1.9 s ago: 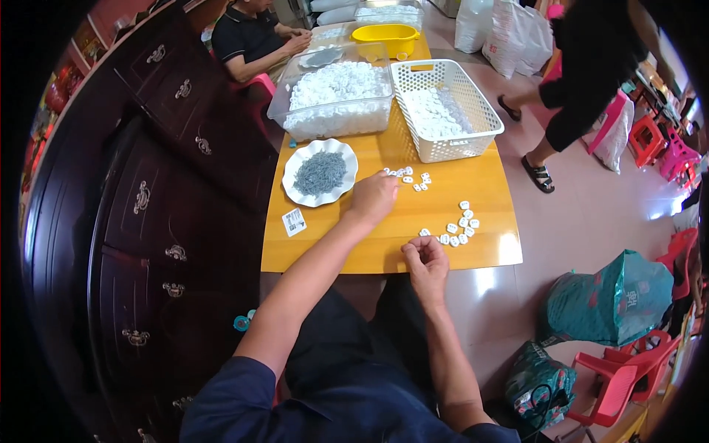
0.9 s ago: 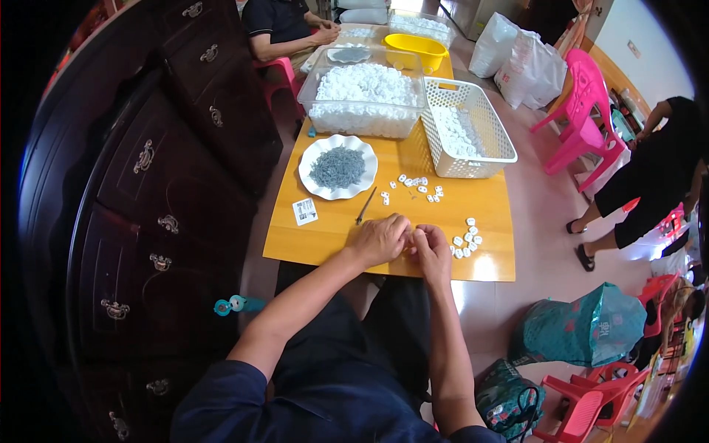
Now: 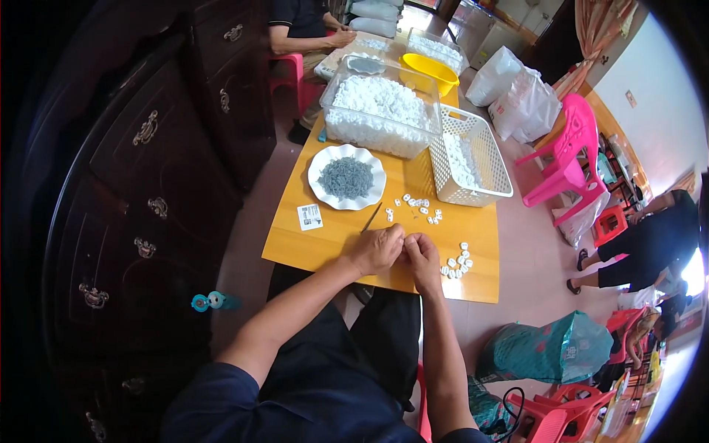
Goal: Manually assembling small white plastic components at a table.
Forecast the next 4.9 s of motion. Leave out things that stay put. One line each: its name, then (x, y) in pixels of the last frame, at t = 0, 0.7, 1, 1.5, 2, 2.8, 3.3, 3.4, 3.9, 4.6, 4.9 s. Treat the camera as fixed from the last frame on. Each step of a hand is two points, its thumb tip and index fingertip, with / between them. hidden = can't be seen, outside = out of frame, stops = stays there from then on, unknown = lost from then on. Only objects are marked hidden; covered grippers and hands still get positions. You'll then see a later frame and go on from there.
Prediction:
small white plastic housing: (389, 212) (389, 212) (392, 213) hidden hidden (419, 275) stops
left hand: (401, 239)/(397, 238) (398, 229)/(393, 231) (385, 215)/(384, 222) (385, 214)/(384, 224) (390, 220)/(386, 228) (403, 255)/(403, 252) (406, 272)/(410, 267) (408, 271)/(412, 264) stops
right hand: (407, 237)/(403, 243) (424, 220)/(425, 220) (401, 215)/(401, 212) (392, 219)/(395, 219) (406, 232)/(409, 234) (414, 275)/(416, 270) (411, 274)/(410, 267) stops

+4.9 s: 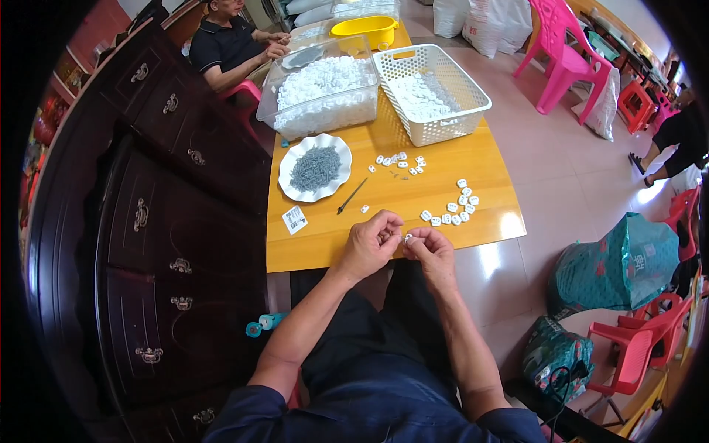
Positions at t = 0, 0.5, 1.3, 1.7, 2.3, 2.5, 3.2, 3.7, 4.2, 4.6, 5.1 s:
small white plastic housing: (408, 237) (408, 237) (417, 230) (415, 230) (416, 230) (417, 230) (435, 223) (433, 224) (416, 232) (414, 234) (411, 235)
small white two-hole plastic cover: (380, 159) (380, 159) (380, 159) (380, 159) (387, 184) (389, 216) (434, 267) (427, 263) (389, 234) (393, 232) (398, 234)
left hand: (400, 235)/(397, 225) (402, 236)/(401, 226) (378, 182)/(380, 170) (377, 161)/(379, 152) (386, 188)/(384, 183) (389, 219)/(389, 212) (433, 270)/(435, 263) (425, 265)/(428, 260) (389, 237)/(395, 232) (392, 235)/(393, 226) (396, 238)/(396, 228)
right hand: (411, 239)/(409, 234) (410, 239)/(408, 235) (420, 231)/(420, 227) (417, 230)/(417, 227) (418, 231)/(418, 228) (420, 230)/(419, 227) (440, 225)/(439, 222) (435, 226)/(434, 222) (420, 233)/(420, 228) (418, 234)/(417, 230) (414, 236)/(413, 232)

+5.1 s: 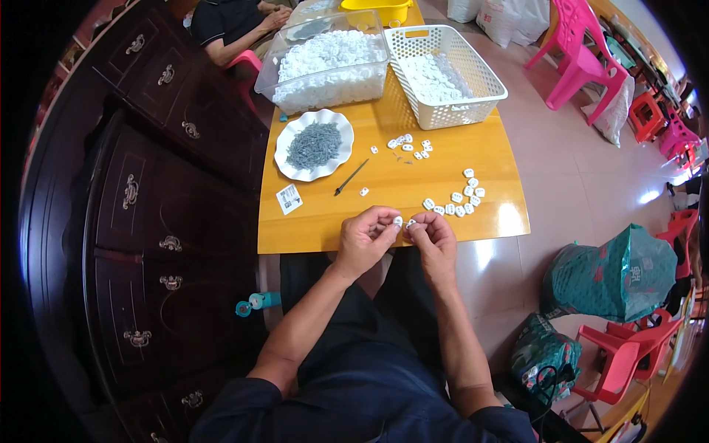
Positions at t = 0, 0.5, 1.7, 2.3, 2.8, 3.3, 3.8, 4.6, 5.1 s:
left hand: (396, 226)/(396, 215) (396, 226)/(398, 213) (401, 226)/(406, 216) (409, 233)/(413, 216) (410, 237)/(412, 219) (409, 235)/(409, 221) stops

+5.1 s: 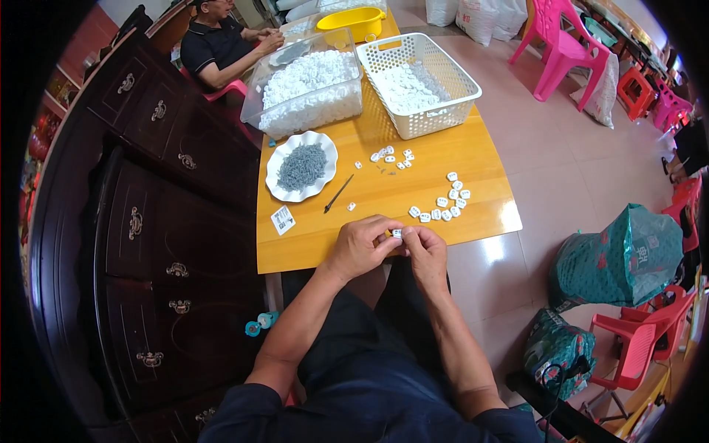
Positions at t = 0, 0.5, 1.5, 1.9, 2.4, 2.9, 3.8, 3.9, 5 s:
left hand: (396, 239)/(397, 228) (397, 225)/(394, 217) (386, 173)/(381, 173) (384, 175)/(379, 174) (398, 236)/(394, 231) (387, 243)/(385, 239) (366, 224)/(362, 230) stops
right hand: (407, 229)/(398, 234) (451, 218)/(442, 219) (447, 217)/(439, 222) (441, 218)/(433, 223) (411, 227)/(403, 237) (401, 234)/(395, 245) (406, 182)/(408, 181) (404, 180)/(407, 179) (366, 162)/(370, 160)

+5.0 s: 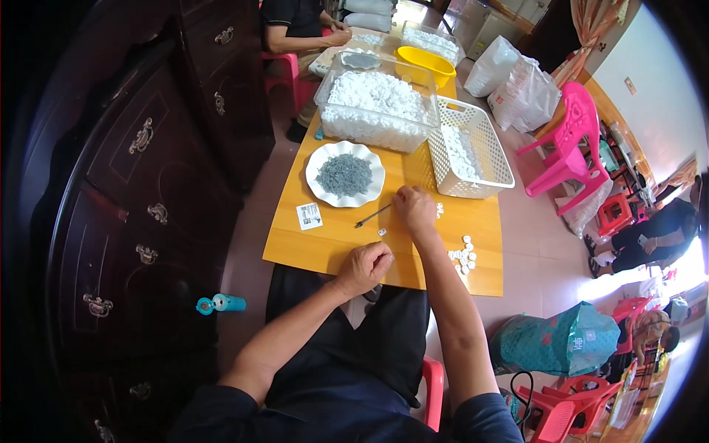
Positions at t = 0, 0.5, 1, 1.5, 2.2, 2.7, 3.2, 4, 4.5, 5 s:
small white plastic housing: (398, 196) (404, 228) (412, 268) (425, 271) (419, 272) (418, 270) (417, 273) (417, 270) (427, 270) (443, 268)
left hand: (391, 256)/(385, 259) (390, 255)/(386, 256) (401, 269)/(397, 270) (403, 265)/(400, 266) (403, 267)/(402, 266) (406, 268)/(404, 266) (397, 265)/(393, 266) (401, 264)/(399, 265) (407, 256)/(406, 253) (412, 207)/(413, 203)
right hand: (398, 196)/(400, 196) (409, 219)/(412, 218) (413, 268)/(407, 268) (421, 268)/(415, 270) (413, 271)/(411, 268) (412, 272)/(411, 268) (405, 271)/(407, 270) (406, 269)/(405, 267) (418, 269)/(418, 265) (432, 268)/(432, 265)

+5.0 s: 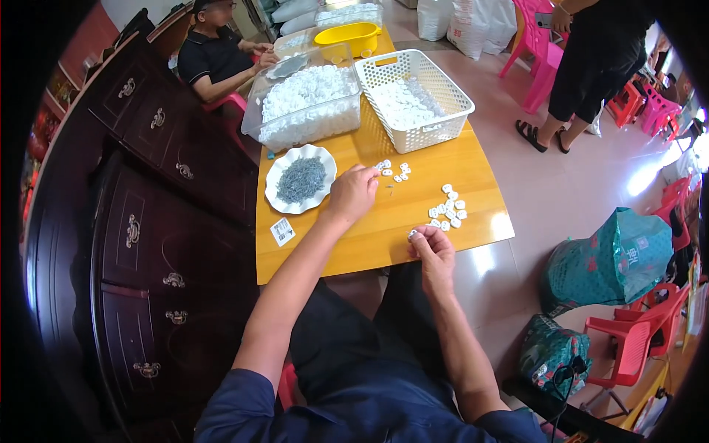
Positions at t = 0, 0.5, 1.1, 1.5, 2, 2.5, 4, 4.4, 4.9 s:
small white two-hole plastic cover: (378, 168) (386, 167) (377, 172) (389, 232) (392, 237) (386, 239) (392, 239) stops
left hand: (376, 181)/(377, 176) (387, 175)/(385, 173) (374, 180)/(372, 174) (389, 235)/(391, 228) (390, 241)/(392, 231) (388, 240)/(388, 233) (391, 246)/(394, 232) stops

